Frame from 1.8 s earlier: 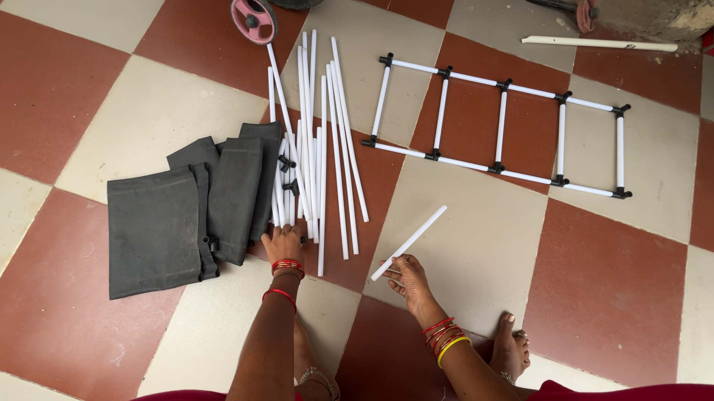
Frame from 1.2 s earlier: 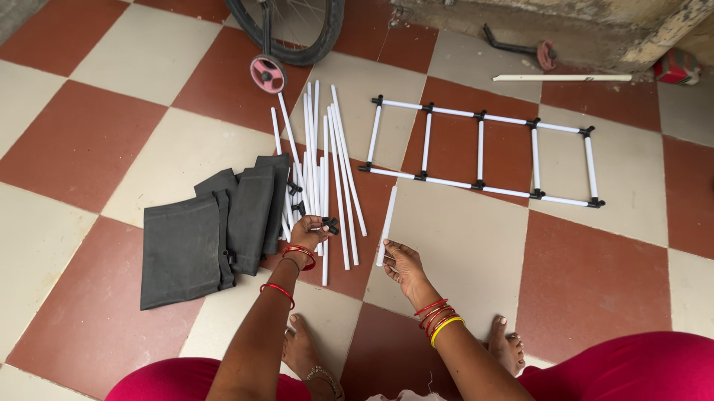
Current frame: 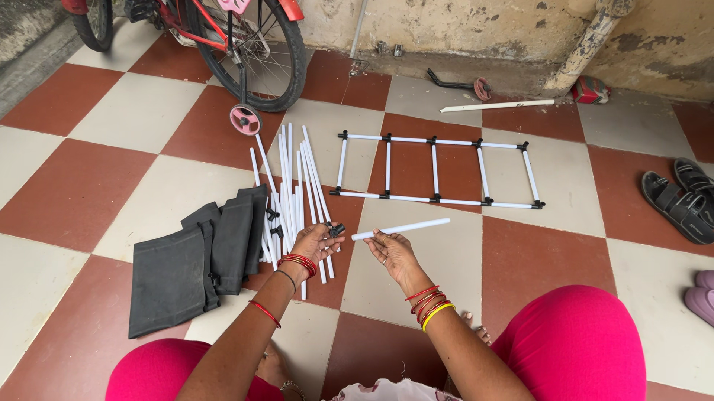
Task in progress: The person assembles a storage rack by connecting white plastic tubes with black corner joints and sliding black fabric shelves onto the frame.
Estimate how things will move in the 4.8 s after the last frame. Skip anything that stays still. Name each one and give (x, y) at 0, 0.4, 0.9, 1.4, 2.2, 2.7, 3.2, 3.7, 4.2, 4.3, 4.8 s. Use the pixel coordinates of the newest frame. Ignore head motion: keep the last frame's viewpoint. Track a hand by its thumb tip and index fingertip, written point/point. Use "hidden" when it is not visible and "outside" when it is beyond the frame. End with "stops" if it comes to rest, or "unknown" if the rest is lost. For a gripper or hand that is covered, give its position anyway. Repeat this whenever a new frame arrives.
white plastic tube: (400, 228) (405, 229) (405, 230) (402, 227) (401, 221) (408, 221) (395, 218) (400, 217) (391, 214) (385, 209) (377, 225)
black corner joint: (336, 231) (332, 234) (334, 237) (338, 235) (343, 237) (346, 238) (337, 237) (342, 240) (338, 237) (337, 239) (330, 255)
left hand: (327, 224)/(336, 227) (327, 226)/(335, 231) (324, 221)/(336, 236) (336, 216)/(341, 233) (340, 216)/(345, 235) (344, 217)/(347, 233) (334, 218)/(341, 233) (337, 222)/(338, 231) (334, 220)/(337, 233) (330, 222)/(336, 233) (323, 244)/(327, 253)
right hand: (376, 231)/(379, 235) (378, 232)/(384, 236) (378, 232)/(384, 236) (377, 228)/(384, 231) (374, 227)/(382, 226) (373, 224)/(381, 228) (384, 222)/(385, 220) (386, 220)/(385, 218) (373, 230)/(371, 234) (361, 235)/(361, 240) (338, 244)/(338, 250)

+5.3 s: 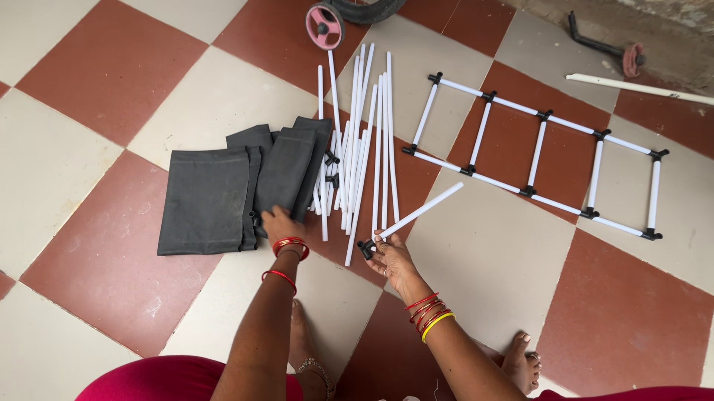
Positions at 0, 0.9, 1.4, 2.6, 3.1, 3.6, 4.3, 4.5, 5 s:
white plastic tube: (422, 211) (421, 217) (430, 224) (431, 203) (412, 194) (394, 193) (394, 197) (395, 198) (403, 201)
black corner joint: (366, 248) (372, 257) (381, 261) (399, 253) (387, 240) (377, 240) (381, 245) (381, 246) (386, 249)
black corner joint: hidden (316, 207) (279, 202) (400, 222) (384, 211) (372, 215) (374, 220) (375, 221) (380, 224)
black corner joint: hidden hidden hidden hidden hidden hidden (267, 187) (281, 187) (331, 177)
folded black fabric shelves: (240, 189) (249, 183) (213, 169) stops
left hand: (292, 225)/(286, 215) (306, 197)/(310, 209) (267, 195)/(274, 207) (393, 213)/(389, 218) (332, 207)/(340, 209) (275, 201)/(276, 190) (273, 202)/(266, 183) (286, 192)/(279, 183) (337, 183)/(333, 165)
right hand: (377, 239)/(374, 235) (381, 247)/(377, 243) (390, 250)/(386, 247) (410, 222)/(399, 229) (388, 207)/(384, 218) (374, 210)/(374, 223) (374, 218)/(375, 228) (375, 219)/(376, 229) (382, 222)/(383, 232)

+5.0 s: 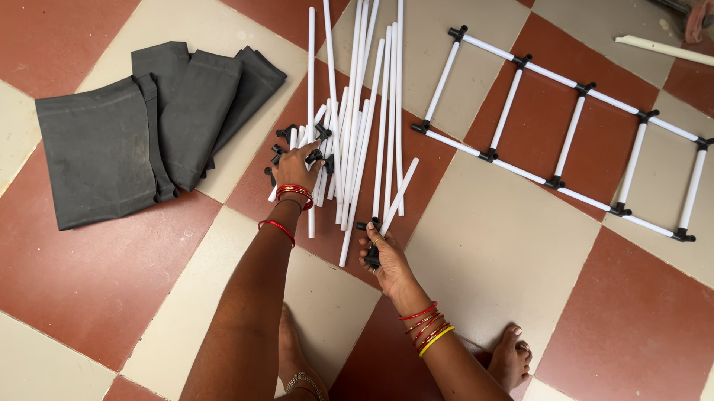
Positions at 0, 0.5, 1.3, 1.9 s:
white plastic tube: (398, 199) (414, 203) (446, 211) (472, 240)
black corner joint: (371, 256) (380, 258) (392, 262) (403, 253)
black corner joint: (367, 225) (381, 222) (400, 225) (431, 230)
black corner joint: (314, 157) (324, 165) (384, 271) (396, 280)
left hand: (320, 165)/(316, 143) (319, 167)/(325, 157) (396, 294)/(397, 262) (397, 284)/(407, 273)
right hand: (369, 223)/(370, 234) (381, 222)/(378, 233) (404, 225)/(396, 230) (429, 228)/(420, 236)

